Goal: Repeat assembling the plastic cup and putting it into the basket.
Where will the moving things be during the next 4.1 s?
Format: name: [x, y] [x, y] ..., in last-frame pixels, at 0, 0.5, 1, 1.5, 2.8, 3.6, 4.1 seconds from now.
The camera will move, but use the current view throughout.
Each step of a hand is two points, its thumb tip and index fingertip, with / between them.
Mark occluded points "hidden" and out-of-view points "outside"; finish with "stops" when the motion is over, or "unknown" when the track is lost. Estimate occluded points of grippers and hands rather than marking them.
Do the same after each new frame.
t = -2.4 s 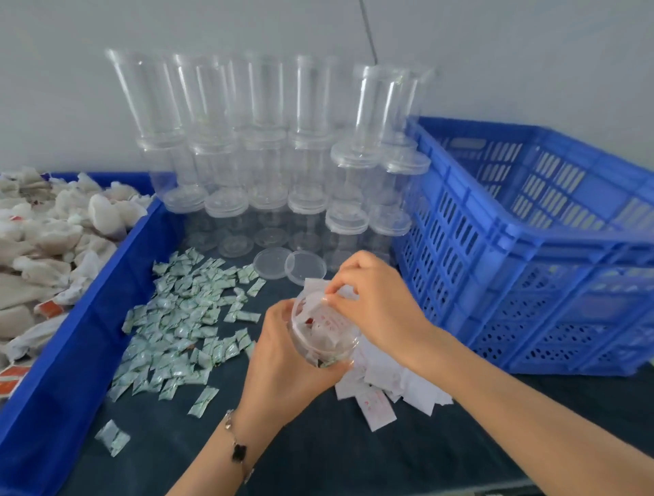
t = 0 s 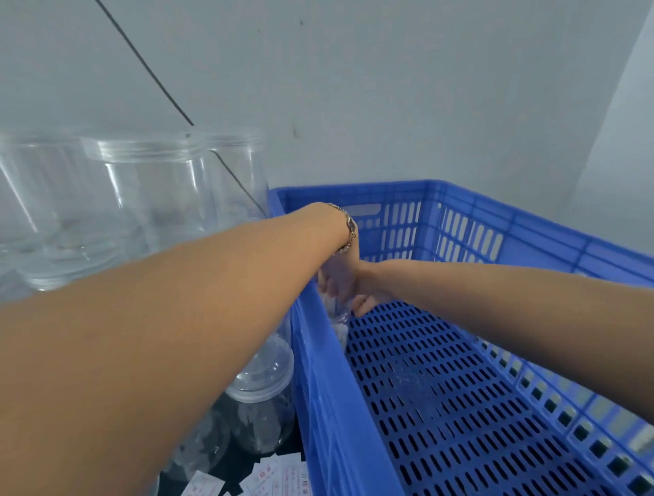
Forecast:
clear plastic cup: [163, 205] [163, 205] [163, 205] [48, 196] outside hidden outside
clear round plastic lid: [151, 147] [151, 147] [151, 147] [21, 100] outside hidden hidden
left hand: [337, 297]/[320, 291] [282, 87]/[237, 118] [148, 194]/[80, 111] [45, 146]/outside unknown
right hand: [323, 294]/[330, 293] [244, 95]/[236, 98] [184, 177]/[202, 162] [31, 156]/[62, 144] unknown

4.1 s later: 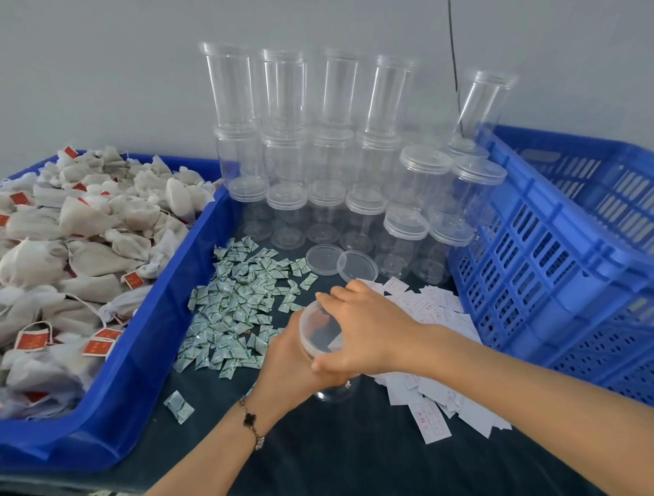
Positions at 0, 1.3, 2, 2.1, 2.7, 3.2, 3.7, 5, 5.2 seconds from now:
clear plastic cup: [329, 358] [336, 359] [242, 270] [227, 269] [228, 271] [222, 270] [221, 275] [220, 282] [217, 285]
clear round plastic lid: [324, 327] [322, 302] hidden hidden hidden hidden [310, 263] stops
white tea bag: hidden hidden hidden hidden [148, 186] [143, 182] [202, 256] hidden hidden
left hand: [353, 378]/[334, 319] [356, 384]/[333, 320] [279, 281]/[236, 250] [267, 276]/[224, 252] [259, 275]/[211, 249] [261, 278]/[208, 245] [257, 279]/[214, 253] [256, 288]/[202, 269] [256, 291]/[201, 271]
right hand: [315, 368]/[312, 305] [328, 333]/[291, 289] [273, 238]/[267, 239] [235, 229]/[229, 232] [159, 193]/[142, 182] [154, 176]/[148, 181] [199, 276]/[186, 243] [166, 237]/[158, 233] [117, 204]/[126, 210]

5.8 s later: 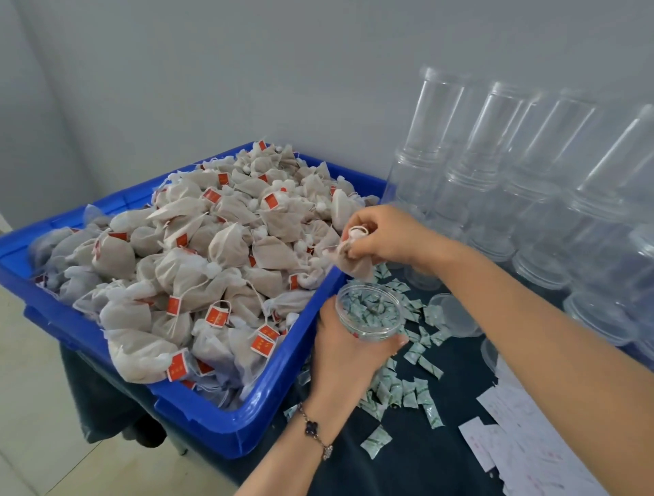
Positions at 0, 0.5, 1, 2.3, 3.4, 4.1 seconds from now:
clear plastic cup: [370, 315] [368, 315] [370, 310] [383, 321] [491, 401] [476, 406]
white tea bag: hidden [327, 251] [339, 255] [389, 320] [485, 418] hidden
left hand: [411, 339]/[359, 294] [408, 340]/[356, 293] [413, 336]/[364, 296] [428, 344]/[381, 304] [520, 453]/[504, 394] [512, 452]/[464, 373]
right hand: [345, 254]/[342, 242] [327, 244]/[331, 246] [342, 237]/[356, 241] [384, 303]/[381, 291] [490, 429]/[488, 437] [541, 364]/[532, 374]

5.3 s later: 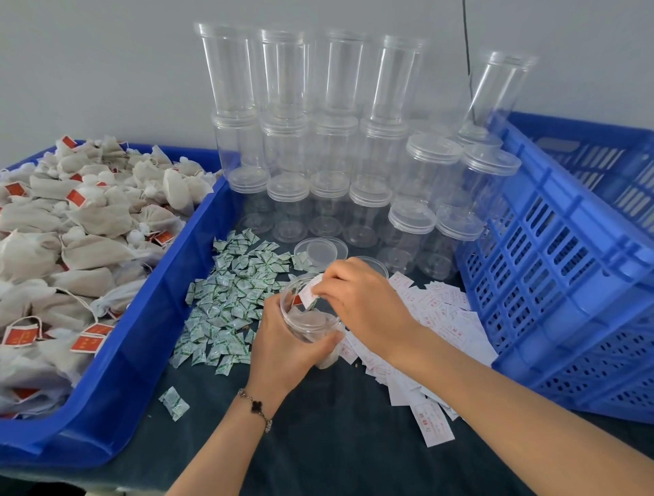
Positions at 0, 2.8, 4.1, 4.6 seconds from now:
clear plastic cup: [313, 319] outside hidden [532, 253]
left hand: [342, 335]/[296, 295] outside unknown
right hand: [332, 298]/[321, 295] outside unknown

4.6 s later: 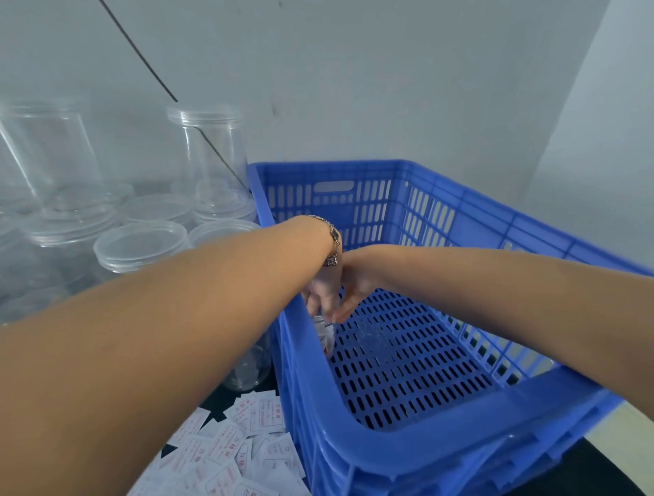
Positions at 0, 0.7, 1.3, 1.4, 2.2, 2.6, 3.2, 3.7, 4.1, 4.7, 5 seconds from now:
clear plastic cup: [322, 333] [324, 305] hidden hidden hidden hidden hidden hidden hidden hidden hidden
clear plastic cup: [51, 161] [51, 161] [51, 161] [51, 161] [56, 159] [43, 156] outside outside outside outside outside
clear round plastic lid: [39, 106] [39, 106] [39, 106] [39, 106] [45, 108] [26, 98] outside outside outside outside outside
left hand: [325, 313]/[301, 313] [337, 220]/[320, 232] outside outside [57, 175]/[7, 131] [51, 171]/[12, 137] outside outside outside outside outside
right hand: [324, 293]/[321, 302] [319, 221]/[307, 224] [53, 120]/[55, 134] [43, 117]/[58, 130] [62, 170]/[112, 132] [49, 162]/[82, 139] outside outside outside outside outside

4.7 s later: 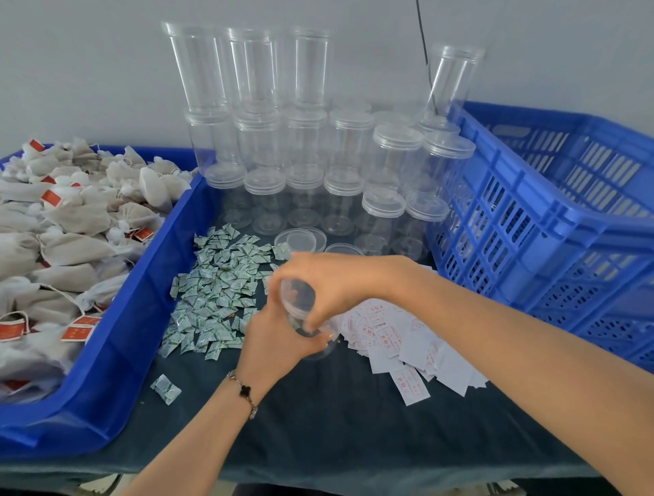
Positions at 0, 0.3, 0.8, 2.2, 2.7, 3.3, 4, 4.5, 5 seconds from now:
clear plastic cup: [312, 325] [311, 328] [311, 327] [275, 260] [205, 248] [209, 255] [201, 258] stops
clear round plastic lid: [299, 297] [294, 289] [294, 286] [321, 234] hidden hidden [295, 233] stops
white tea bag: hidden hidden hidden hidden hidden [129, 188] [176, 253] hidden hidden
white tea bag: hidden hidden hidden hidden hidden hidden hidden [117, 214] [179, 266]
left hand: [330, 333]/[290, 290] [326, 333]/[290, 289] [329, 335]/[298, 298] [300, 285]/[250, 257] [233, 264]/[170, 245] [231, 267]/[184, 239] [232, 272]/[171, 246] [228, 285]/[174, 247] [232, 277]/[174, 243]
right hand: [286, 318]/[262, 266] [276, 301]/[295, 277] [276, 299]/[297, 269] [300, 240]/[323, 226] [156, 175]/[148, 174] [135, 180]/[120, 178] [161, 234]/[160, 234] [118, 206]/[104, 204] [142, 240]/[151, 234]

